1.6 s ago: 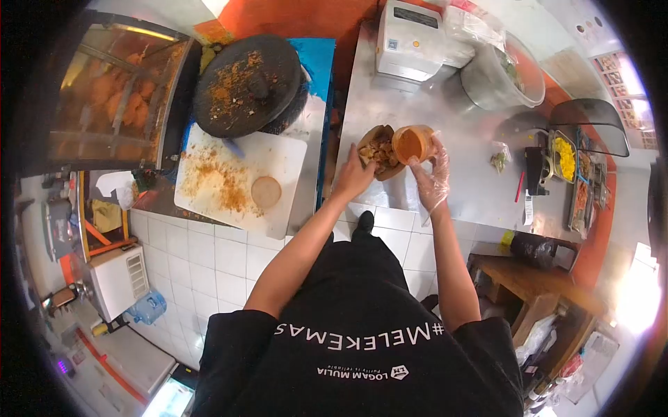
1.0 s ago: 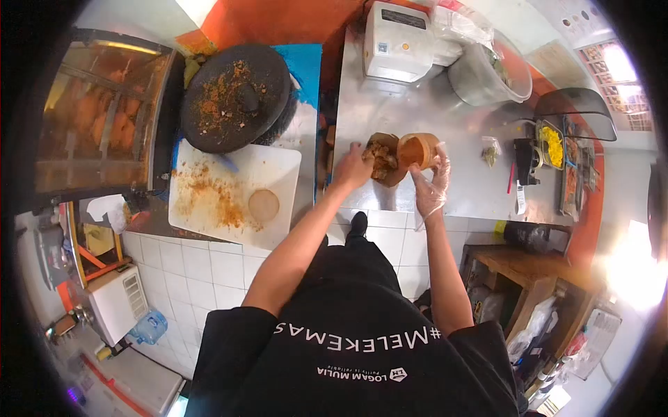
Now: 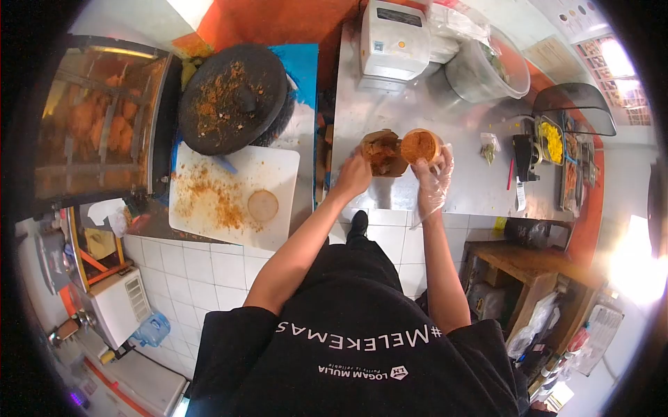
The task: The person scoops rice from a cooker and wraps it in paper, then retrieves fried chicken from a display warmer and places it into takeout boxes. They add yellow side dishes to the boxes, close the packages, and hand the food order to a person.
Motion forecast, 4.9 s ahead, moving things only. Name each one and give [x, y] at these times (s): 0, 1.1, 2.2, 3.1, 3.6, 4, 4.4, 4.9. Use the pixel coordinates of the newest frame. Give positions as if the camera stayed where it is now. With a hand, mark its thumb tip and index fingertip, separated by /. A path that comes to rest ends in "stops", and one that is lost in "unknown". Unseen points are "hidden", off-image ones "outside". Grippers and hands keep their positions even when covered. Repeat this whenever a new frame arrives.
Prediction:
brown paper box of chicken pieces: [383, 153] [358, 181] [364, 196] [207, 259] [187, 248] [166, 221] [173, 208] [170, 208]
plastic jar of orange seasoning: [421, 147] [420, 171] [424, 198] [255, 252] [212, 234] [207, 196] stops
round translucent jar lid: [262, 204] [262, 204] [262, 204] [262, 204] [262, 204] [262, 204] [259, 202] [196, 202]
left hand: [365, 161]/[360, 147] [333, 185]/[332, 178] [343, 211]/[340, 208] [194, 286]/[189, 281] [173, 273]/[169, 265] [150, 241]/[151, 240] [157, 220]/[163, 221] [151, 256]/[158, 247]
right hand: [422, 161]/[442, 147] [429, 180]/[421, 171] [435, 202]/[427, 190] [270, 252]/[267, 237] [220, 233]/[221, 218] [215, 197]/[220, 185] [239, 222]/[238, 198] [182, 216]/[176, 193]

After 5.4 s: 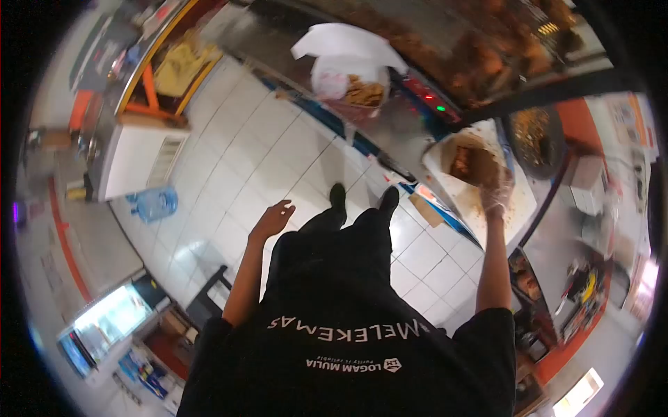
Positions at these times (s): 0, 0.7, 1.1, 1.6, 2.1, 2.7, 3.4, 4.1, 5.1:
brown paper box of chicken pieces: [469, 162] [469, 162] [469, 162] [469, 162] [469, 162] [469, 162] [464, 161] [500, 315] [563, 289]
plastic jar of orange seasoning: [493, 175] [310, 161] hidden hidden hidden hidden hidden hidden hidden
round translucent jar lid: [424, 174] [314, 162] hidden hidden hidden hidden hidden hidden hidden
red takeout box with white interior: [351, 79] [351, 79] [351, 79] [351, 79] [351, 79] [351, 79] [330, 80] [454, 205] [570, 245]
left hand: [294, 208]/[289, 202] [292, 281]/[294, 281] [288, 295]/[291, 295] [287, 181]/[270, 153] [433, 204]/[458, 153] [528, 203]/[541, 175] [314, 76]/[304, 71] [457, 193]/[455, 186] [577, 238]/[574, 236]
right hand: [483, 180]/[494, 160] [303, 167]/[307, 152] [338, 114]/[342, 108] [290, 158]/[296, 156] [414, 119]/[420, 108] [536, 237]/[558, 228] [478, 174]/[482, 158] [494, 328]/[494, 324] [580, 272]/[582, 268]

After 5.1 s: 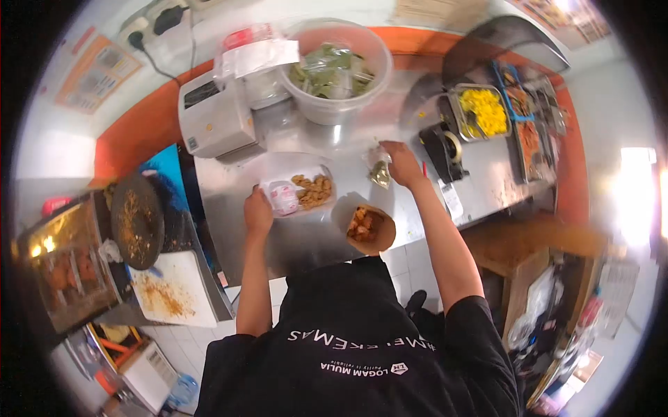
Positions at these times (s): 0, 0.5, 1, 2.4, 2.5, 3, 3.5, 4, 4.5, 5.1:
brown paper box of chicken pieces: [369, 229] [369, 229] [385, 224] [411, 157] stops
red takeout box with white interior: [295, 188] [329, 165] [333, 163] [346, 166] stops
small plastic packet of greens: [379, 169] [359, 157] [338, 158] stops
metal serving scoop: hidden hidden hidden [466, 126] [465, 124] [458, 125] [473, 123] [437, 139] [365, 139] [480, 124]
left hand: [261, 190]/[262, 191] [299, 170]/[295, 168] [303, 172]/[303, 164] [470, 136]/[469, 129] [469, 134]/[468, 127] [469, 137]/[466, 129] [476, 144]/[465, 130] [437, 190]/[432, 181] [348, 233]/[346, 224] [427, 186]/[422, 180]
right hand: [386, 161]/[384, 151] [367, 146]/[363, 135] [408, 207]/[405, 203] [478, 129]/[475, 129] [478, 127]/[476, 127] [474, 137]/[472, 133] [491, 129]/[487, 128] [467, 140]/[461, 138] [390, 156]/[389, 149] [491, 132]/[488, 132]

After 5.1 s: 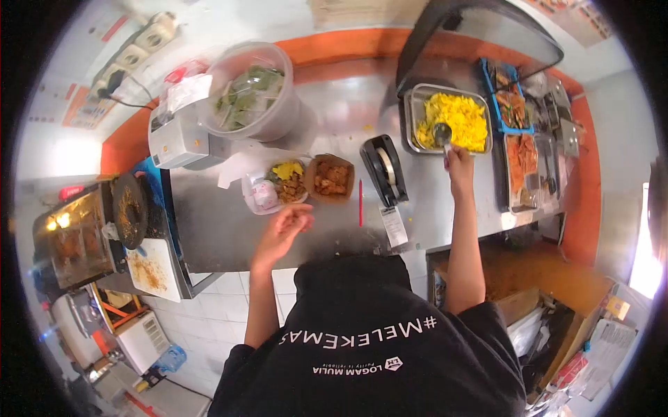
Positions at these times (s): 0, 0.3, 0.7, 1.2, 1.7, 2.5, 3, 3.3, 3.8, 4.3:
red takeout box with white interior: [272, 181] [272, 181] [272, 181] [272, 181] [272, 181] [272, 181] [272, 183] [249, 206] [257, 220] [257, 225]
red pen: [360, 202] [360, 202] [379, 223] [418, 245] [411, 245] [416, 240] [400, 215] stops
left hand: [305, 218]/[311, 209] [370, 223]/[361, 219] [384, 237]/[375, 240] [396, 241]/[395, 214] [395, 242]/[393, 211] [393, 242]/[392, 212] [261, 203]/[225, 196] [231, 207]/[189, 201] [252, 253]/[240, 223] [245, 255]/[225, 224]
right hand: [447, 149]/[446, 148] [445, 166]/[445, 162] [399, 242]/[392, 229] [412, 238]/[408, 235] [405, 240]/[403, 238] [411, 231]/[408, 229] [352, 224]/[347, 215] [269, 178]/[252, 154] [269, 248]/[260, 213] [263, 236]/[265, 209]

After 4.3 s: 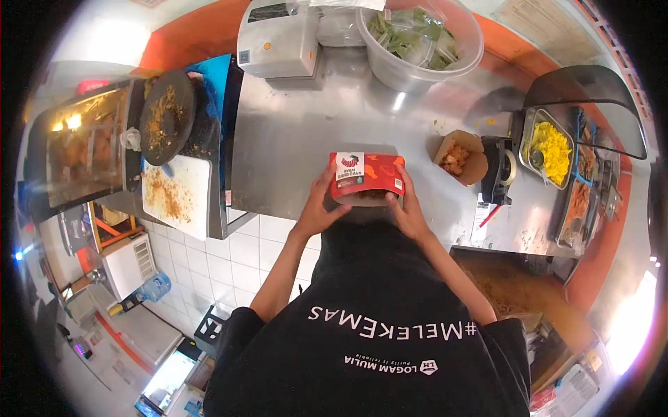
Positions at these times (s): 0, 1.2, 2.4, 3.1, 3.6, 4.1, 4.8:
red takeout box with white interior: [367, 177] [371, 182] [371, 177] [377, 168] [384, 166] [379, 163] [386, 179]
left hand: [353, 210]/[334, 165] [352, 212]/[340, 174] [350, 198]/[356, 176] [376, 188]/[385, 161] [387, 190]/[395, 162] [390, 192]/[396, 161] [397, 205]/[382, 166]
right hand: [387, 195]/[400, 166] [411, 195]/[405, 167] [404, 201]/[395, 174] [401, 195]/[405, 168] [510, 191]/[508, 194] [507, 216]/[508, 217] [405, 201]/[414, 210]

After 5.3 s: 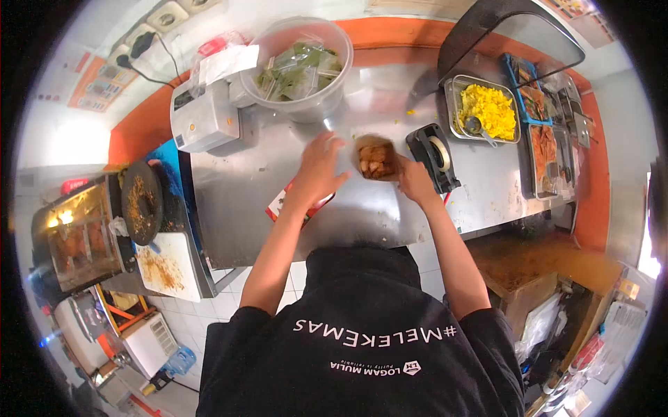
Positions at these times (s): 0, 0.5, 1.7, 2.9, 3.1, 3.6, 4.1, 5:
brown paper box of chicken pieces: [376, 158] [377, 197] [379, 186] [379, 189] [379, 190] [380, 194] [296, 199] [540, 325]
red takeout box with white interior: [295, 203] [295, 203] [295, 203] [295, 203] [295, 203] [295, 203] [292, 207] [532, 296]
left hand: [347, 173]/[343, 143] [357, 192]/[354, 185] [380, 186]/[378, 183] [379, 188]/[376, 185] [382, 191]/[378, 187] [377, 209]/[377, 179] [288, 214]/[254, 195] [552, 317]/[551, 302]
right hand: [397, 168]/[400, 158] [399, 199]/[410, 191] [389, 192]/[390, 191] [387, 197]/[390, 190] [388, 197]/[389, 190] [390, 211]/[395, 174] [304, 203]/[315, 161] [545, 334]/[549, 328]

